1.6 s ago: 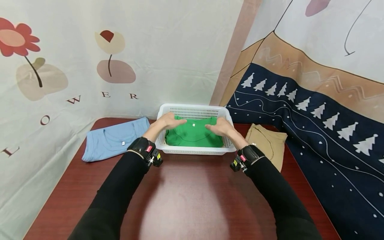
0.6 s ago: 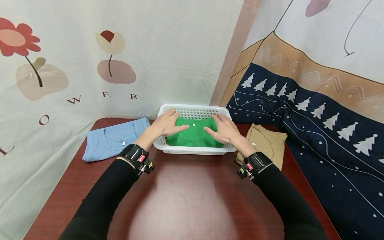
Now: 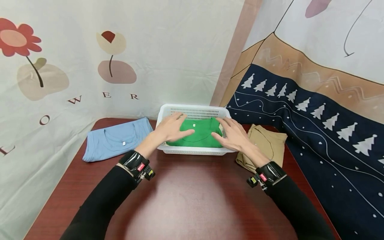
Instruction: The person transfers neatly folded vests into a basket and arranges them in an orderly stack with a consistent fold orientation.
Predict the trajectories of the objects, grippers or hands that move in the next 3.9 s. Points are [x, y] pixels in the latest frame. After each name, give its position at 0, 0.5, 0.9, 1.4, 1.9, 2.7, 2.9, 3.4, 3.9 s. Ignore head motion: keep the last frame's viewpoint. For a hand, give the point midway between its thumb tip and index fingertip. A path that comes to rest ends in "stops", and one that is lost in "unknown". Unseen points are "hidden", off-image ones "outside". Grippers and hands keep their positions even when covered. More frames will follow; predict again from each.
left hand: [191, 122] [208, 129] [221, 136] [234, 145] [249, 155] [257, 168] [254, 165] [250, 163] [245, 164]
right hand: [216, 126] [231, 132] [243, 136] [253, 139] [266, 138] [275, 137] [275, 137] stops

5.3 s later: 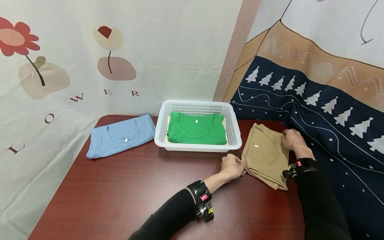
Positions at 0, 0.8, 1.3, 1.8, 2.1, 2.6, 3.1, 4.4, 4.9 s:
folded tan vest: [266, 155] [262, 165] [255, 174] [243, 181] [231, 184] [214, 185] [208, 184] stops
left hand: [247, 166] [238, 171] [228, 174] [212, 175] [200, 174] [182, 167] [175, 164] [182, 177] [182, 180]
right hand: [286, 135] [287, 152] [285, 164] [277, 176] [268, 182] [253, 189] [247, 188] [240, 174] [235, 176]

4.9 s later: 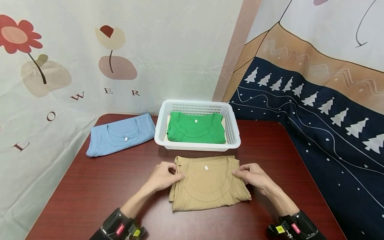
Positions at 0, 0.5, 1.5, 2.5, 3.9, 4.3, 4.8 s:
folded tan vest: [208, 183] [208, 182] [208, 183] [206, 178] [195, 138] [195, 130] [195, 122]
left hand: [181, 178] [180, 179] [182, 181] [176, 173] [166, 129] [167, 122] [169, 114]
right hand: [234, 175] [233, 175] [232, 177] [236, 171] [228, 133] [226, 126] [225, 118]

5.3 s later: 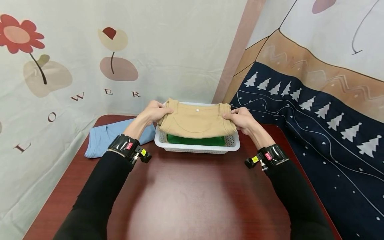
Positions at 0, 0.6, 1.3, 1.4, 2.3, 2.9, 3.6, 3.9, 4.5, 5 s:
folded tan vest: [197, 120] [198, 120] [197, 125] [196, 126] [196, 129] stops
left hand: [171, 113] [170, 111] [173, 115] [172, 116] [172, 122] [173, 123] [181, 117] [182, 118] [178, 113] [174, 114]
right hand: [225, 116] [225, 118] [222, 121] [222, 121] [223, 124] [223, 124] [218, 122] [218, 123] [218, 118] [213, 119]

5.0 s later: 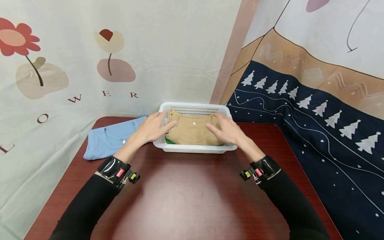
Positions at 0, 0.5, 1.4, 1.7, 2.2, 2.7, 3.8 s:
left hand: [172, 114] [158, 121] [130, 129] [121, 132] [104, 132] [96, 133] [88, 136]
right hand: [211, 119] [199, 124] [165, 134] [152, 137] [128, 143] [120, 146] [139, 132]

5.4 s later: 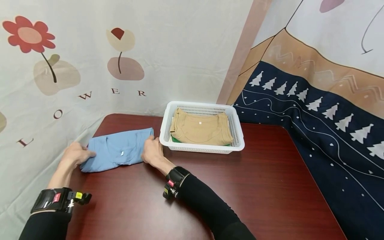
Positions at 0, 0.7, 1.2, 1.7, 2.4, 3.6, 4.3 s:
folded light blue vest: [118, 149] [118, 156] [127, 163] [144, 170] [162, 175] [190, 153] [200, 130]
right hand: [147, 148] [148, 157] [159, 170] [177, 178] [198, 181] [228, 161] [237, 135]

